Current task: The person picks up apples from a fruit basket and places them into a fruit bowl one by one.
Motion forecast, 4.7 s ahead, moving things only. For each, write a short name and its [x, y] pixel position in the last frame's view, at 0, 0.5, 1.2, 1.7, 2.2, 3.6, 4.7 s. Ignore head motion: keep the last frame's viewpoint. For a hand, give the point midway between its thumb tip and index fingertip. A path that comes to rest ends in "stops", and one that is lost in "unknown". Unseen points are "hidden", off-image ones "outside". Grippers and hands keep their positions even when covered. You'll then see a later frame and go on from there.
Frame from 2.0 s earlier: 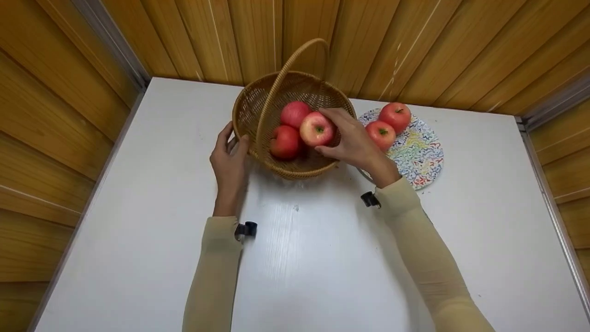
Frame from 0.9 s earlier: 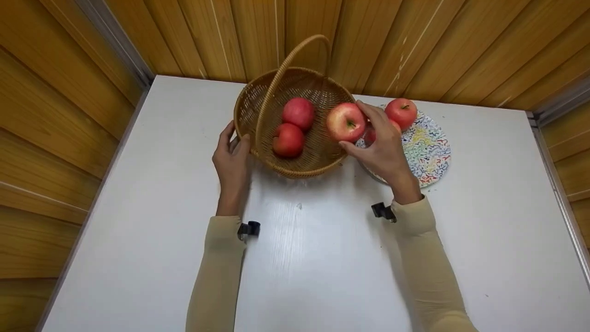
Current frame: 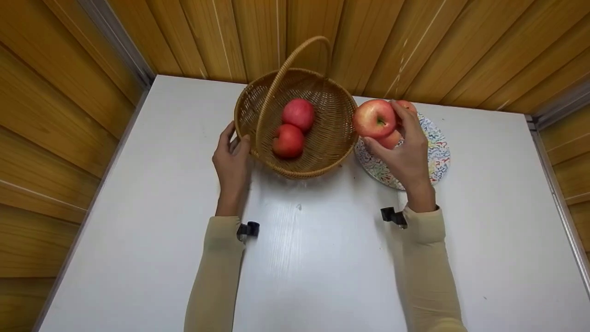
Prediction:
red-yellow apple: [374, 120] [392, 116] [423, 116] [432, 121] [433, 127] [428, 136] [427, 136]
right hand: [382, 124] [401, 120] [428, 118] [440, 122] [442, 127] [440, 136] [439, 136]

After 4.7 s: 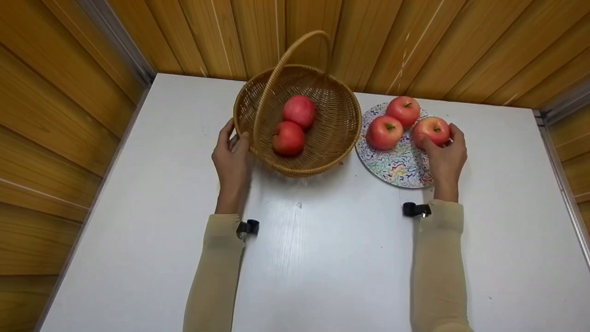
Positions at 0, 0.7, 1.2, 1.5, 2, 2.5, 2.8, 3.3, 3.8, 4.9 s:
right hand: [443, 132] [442, 131] [443, 131] [443, 132] [446, 131] [453, 125] [448, 124] [431, 121] [407, 129] [341, 127]

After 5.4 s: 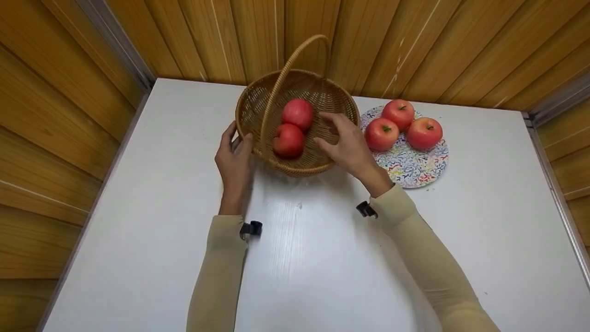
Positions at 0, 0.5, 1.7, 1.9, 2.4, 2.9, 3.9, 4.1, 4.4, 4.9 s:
red-yellow apple: [289, 141] [289, 141] [303, 144] [302, 144] [302, 144] [303, 144] [318, 128] [323, 124] [329, 121] [344, 119]
right hand: [322, 130] [312, 133] [305, 145] [305, 146] [306, 144] [306, 144] [322, 128] [328, 125] [334, 121] [349, 118]

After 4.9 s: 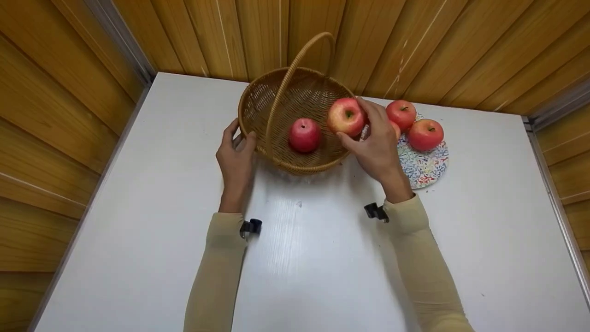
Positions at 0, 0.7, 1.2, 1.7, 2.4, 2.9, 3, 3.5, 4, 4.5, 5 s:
red-yellow apple: [347, 118] [377, 120] [401, 121] [413, 126] [420, 132] [419, 138] [419, 139] [418, 144] [415, 148] [414, 149] [411, 153]
right hand: [352, 118] [384, 122] [408, 125] [417, 127] [427, 130] [427, 136] [428, 137] [427, 142] [425, 147] [423, 148] [421, 151]

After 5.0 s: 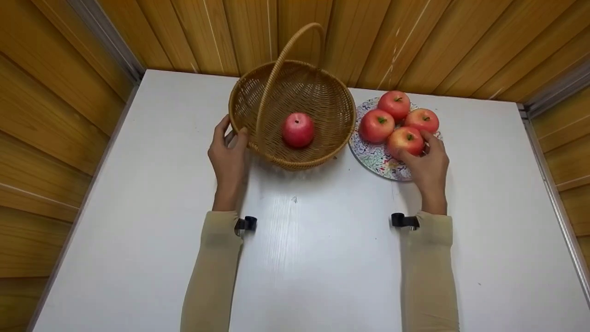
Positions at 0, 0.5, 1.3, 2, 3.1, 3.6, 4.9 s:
right hand: [416, 142] [415, 142] [416, 143] [418, 141] [405, 132] [386, 127] [346, 130]

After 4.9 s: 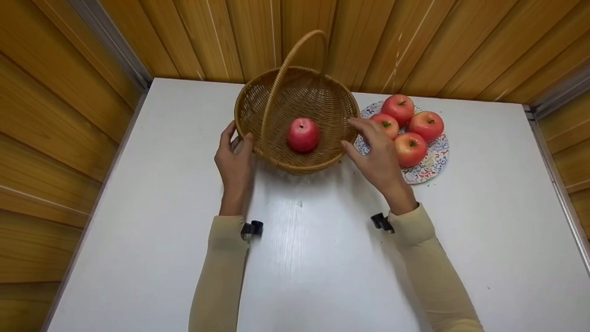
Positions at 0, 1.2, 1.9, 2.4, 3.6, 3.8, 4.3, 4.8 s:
pinkish-red apple: [302, 135] [302, 135] [304, 135] [303, 135] [310, 144] [313, 145] [313, 137] [316, 128]
right hand: [351, 134] [318, 137] [309, 134] [304, 133] [311, 142] [313, 144] [313, 137] [316, 130]

